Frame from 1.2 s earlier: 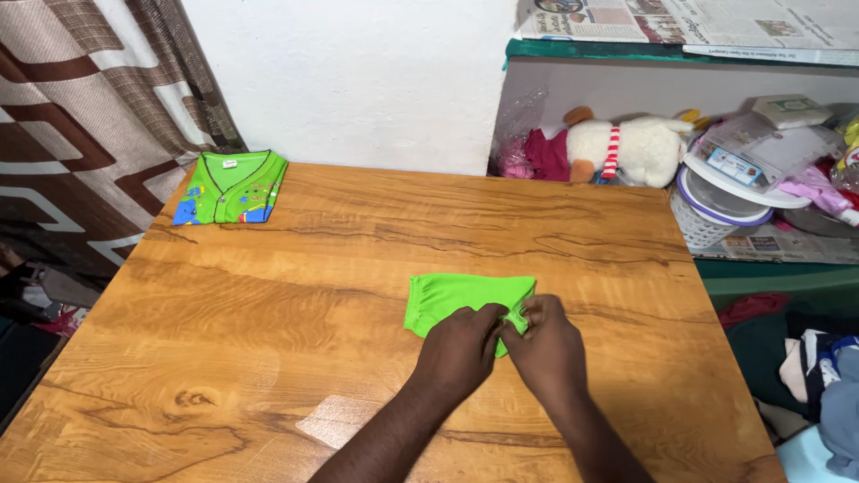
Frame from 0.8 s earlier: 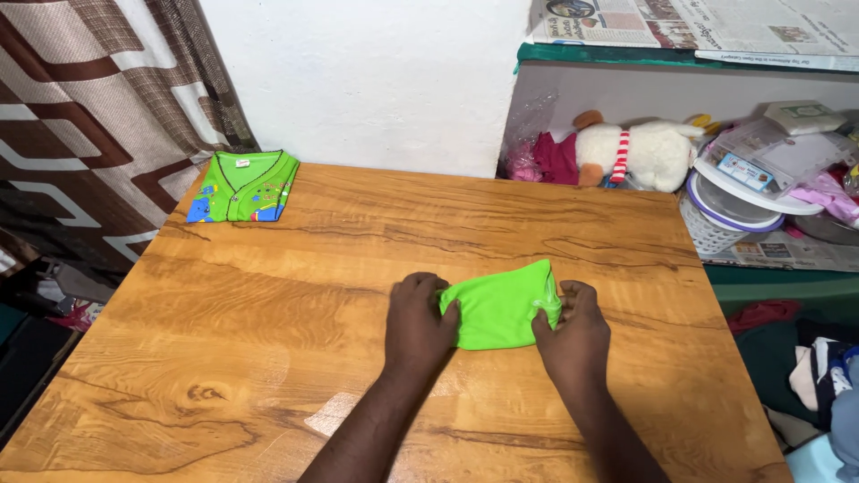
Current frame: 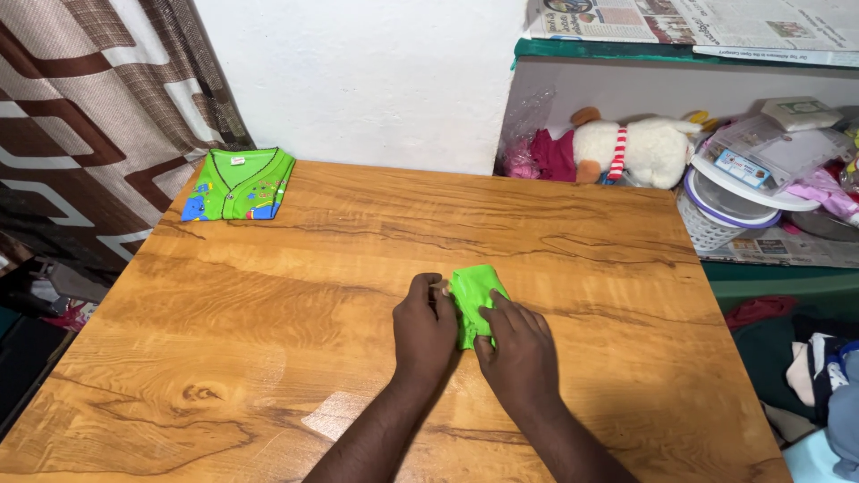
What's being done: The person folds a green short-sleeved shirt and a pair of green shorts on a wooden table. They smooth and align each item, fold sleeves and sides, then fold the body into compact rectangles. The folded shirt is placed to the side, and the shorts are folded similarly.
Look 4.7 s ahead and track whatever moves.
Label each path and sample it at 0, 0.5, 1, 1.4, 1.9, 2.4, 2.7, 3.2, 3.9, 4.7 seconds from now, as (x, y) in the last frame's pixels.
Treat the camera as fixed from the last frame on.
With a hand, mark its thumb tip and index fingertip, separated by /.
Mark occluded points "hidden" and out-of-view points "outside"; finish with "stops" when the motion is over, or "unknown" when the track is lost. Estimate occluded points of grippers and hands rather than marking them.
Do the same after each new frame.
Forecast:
green shorts: (478, 303) (475, 310) (478, 314) (480, 313) (479, 303) (487, 306) (485, 307) (484, 305) (480, 308) (490, 319)
left hand: (445, 290)/(443, 283) (465, 289)/(441, 269) (470, 308)/(482, 287) (461, 311)/(474, 286) (467, 310)/(447, 291) (477, 318)/(465, 277) (473, 313)/(467, 282) (470, 321)/(456, 278) (474, 323)/(448, 277) (485, 344)/(482, 316)
right hand: (482, 336)/(485, 310) (480, 350)/(480, 321) (485, 335)/(479, 322) (469, 348)/(484, 331) (489, 341)/(500, 314) (506, 339)/(508, 284) (502, 335)/(507, 286) (488, 332)/(484, 294) (487, 338)/(498, 292) (557, 301)/(551, 285)

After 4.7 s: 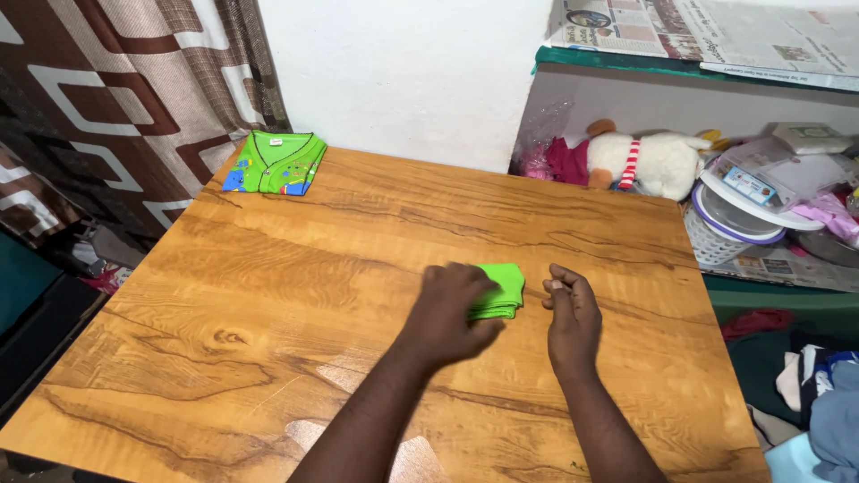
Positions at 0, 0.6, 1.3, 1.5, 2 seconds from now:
green shorts: (493, 291) (457, 270) (484, 263) (489, 278) (494, 279)
left hand: (486, 313)/(486, 288) (473, 290)/(469, 281) (472, 278)/(471, 257) (405, 234)/(399, 215) (351, 218)/(319, 181)
right hand: (557, 285)/(554, 272) (531, 293)/(533, 284) (493, 269)/(485, 265) (500, 269)/(495, 260) (507, 276)/(506, 265)

